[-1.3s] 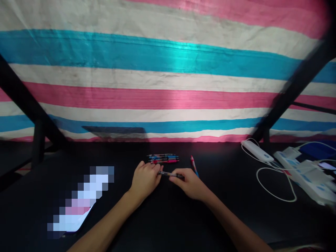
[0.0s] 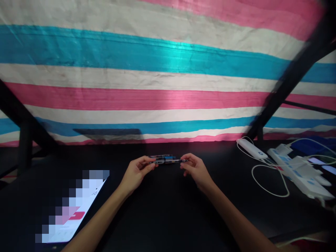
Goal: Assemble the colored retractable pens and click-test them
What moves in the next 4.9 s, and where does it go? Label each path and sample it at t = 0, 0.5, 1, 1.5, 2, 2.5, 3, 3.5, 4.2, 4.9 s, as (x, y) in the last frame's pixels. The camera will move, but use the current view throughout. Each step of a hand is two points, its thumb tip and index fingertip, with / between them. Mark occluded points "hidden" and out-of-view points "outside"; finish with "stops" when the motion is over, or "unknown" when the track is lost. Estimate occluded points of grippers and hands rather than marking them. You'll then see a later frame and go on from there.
left hand: (156, 165)/(156, 161) (157, 166)/(156, 162) (156, 166)/(156, 162) (153, 162)/(153, 158) (150, 160)/(151, 156) (151, 160)/(151, 156) (152, 161)/(152, 158) (159, 169)/(159, 165) (156, 165)/(155, 161) (155, 165)/(155, 161)
right hand: (181, 162)/(182, 159) (182, 160)/(181, 160) (181, 164)/(182, 159) (185, 159)/(188, 151) (191, 155)/(194, 149) (190, 156)/(194, 149) (188, 157)/(192, 150) (183, 159)/(186, 166) (182, 160)/(181, 163) (180, 163)/(179, 165)

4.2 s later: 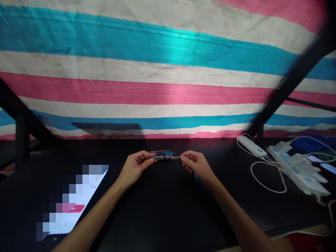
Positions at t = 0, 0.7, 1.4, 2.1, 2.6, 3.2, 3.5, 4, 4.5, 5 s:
grey retractable pen: (169, 157) (168, 158) (168, 159) (167, 162) (167, 164) (167, 167) (172, 168) (177, 168) (178, 159) (178, 157)
left hand: (156, 161)/(155, 157) (154, 160)/(154, 156) (155, 160)/(154, 157) (156, 161)/(156, 161) (159, 166)/(161, 176) (160, 172)/(157, 178) (160, 172)/(158, 176) (165, 173)/(162, 176) (163, 166)/(165, 178) (166, 170)/(165, 175)
right hand: (181, 155)/(181, 159) (179, 159)/(179, 161) (177, 162)/(178, 162) (175, 167)/(175, 163) (176, 167)/(172, 160) (177, 165)/(174, 164) (176, 163)/(179, 172) (180, 159)/(182, 169) (189, 149)/(184, 151) (188, 150)/(182, 151)

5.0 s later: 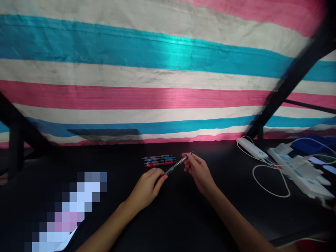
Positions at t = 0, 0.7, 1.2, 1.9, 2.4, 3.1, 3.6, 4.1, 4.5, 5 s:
grey retractable pen: (178, 163) (186, 163) (186, 164) (191, 170) (191, 169) (207, 164) (198, 171) (197, 168) (194, 164) (194, 164)
pink retractable pen: (160, 164) (160, 164) (160, 164) (160, 164) (160, 164) (160, 164) (163, 166) (164, 158) (159, 161) (165, 164)
left hand: (166, 177)/(165, 183) (168, 181)/(169, 185) (168, 181)/(168, 185) (167, 184)/(166, 189) (167, 183)/(165, 188) (155, 172)/(158, 165) (155, 170)/(156, 167) (158, 168)/(159, 168) (165, 174)/(165, 175) (154, 167)/(156, 154)
right hand: (188, 155)/(183, 157) (192, 140)/(191, 156) (187, 143)/(191, 153) (192, 146)/(196, 155) (194, 143)/(197, 155) (198, 156)/(197, 151) (193, 159)/(193, 159) (184, 157)/(182, 159) (166, 176)/(163, 174) (173, 163)/(170, 171)

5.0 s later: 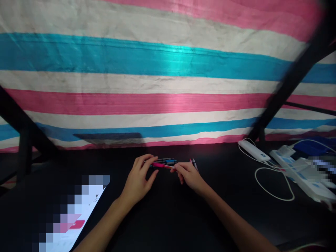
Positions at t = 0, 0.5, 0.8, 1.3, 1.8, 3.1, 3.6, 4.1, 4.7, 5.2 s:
pink retractable pen: (166, 166) (168, 168) (169, 171) (164, 185) (164, 179) (168, 167) (166, 163) (168, 164) (167, 165) (168, 161)
left hand: (156, 170)/(157, 157) (156, 169)/(159, 166) (158, 173)/(161, 168) (158, 173)/(152, 182) (158, 173)/(152, 180) (151, 166)/(149, 176) (151, 164)/(150, 172) (153, 166)/(152, 171) (154, 166)/(154, 166) (151, 164)/(152, 165)
right hand: (175, 165)/(171, 173) (175, 166)/(172, 171) (173, 169)/(173, 175) (167, 183)/(162, 191) (166, 181)/(162, 182) (175, 170)/(174, 164) (179, 161)/(178, 165) (179, 163)/(181, 157) (178, 161)/(178, 164) (180, 163)/(181, 159)

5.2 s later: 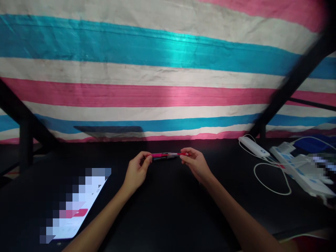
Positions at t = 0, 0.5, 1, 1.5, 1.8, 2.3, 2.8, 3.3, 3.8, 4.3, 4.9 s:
pink retractable pen: (169, 155) (167, 153) (168, 153) (168, 158) (167, 159) (166, 158) (167, 160) (167, 158) (166, 157) (169, 161) (175, 167)
left hand: (152, 157)/(152, 159) (149, 155)/(149, 156) (149, 156)/(150, 157) (156, 161)/(156, 160) (155, 162)/(154, 161) (153, 160)/(152, 158) (154, 161)/(153, 159) (154, 161)/(153, 159) (154, 159)/(153, 158) (155, 163)/(155, 163) (155, 174)/(164, 171)
right hand: (180, 157)/(181, 153) (189, 149)/(189, 147) (188, 150)/(188, 148) (179, 157)/(179, 158) (178, 155)/(182, 166) (180, 156)/(180, 161) (180, 152)/(180, 165) (179, 155)/(178, 159) (178, 160)/(178, 155) (181, 155)/(183, 164) (181, 162)/(186, 169)

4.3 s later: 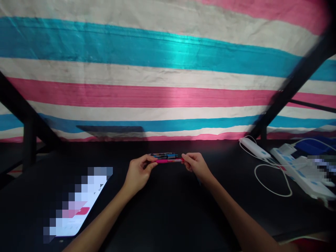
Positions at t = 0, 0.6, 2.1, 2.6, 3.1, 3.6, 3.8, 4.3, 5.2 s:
pink retractable pen: (170, 161) (176, 167) (199, 165) (199, 165) (200, 163) (202, 156) (204, 160) (202, 166) (202, 167)
left hand: (156, 162)/(156, 162) (156, 173)/(166, 170) (167, 174)/(167, 178) (166, 174)/(167, 178) (163, 170)/(166, 168) (160, 168)/(162, 162) (158, 167)/(160, 160) (156, 167)/(159, 164) (165, 170)/(163, 166)
right hand: (182, 155)/(184, 164) (182, 162)/(187, 169) (204, 144)/(207, 156) (202, 145)/(205, 156) (207, 140)/(203, 152) (201, 147)/(197, 145) (202, 153)/(199, 148) (200, 158)/(198, 157) (181, 161)/(178, 159)

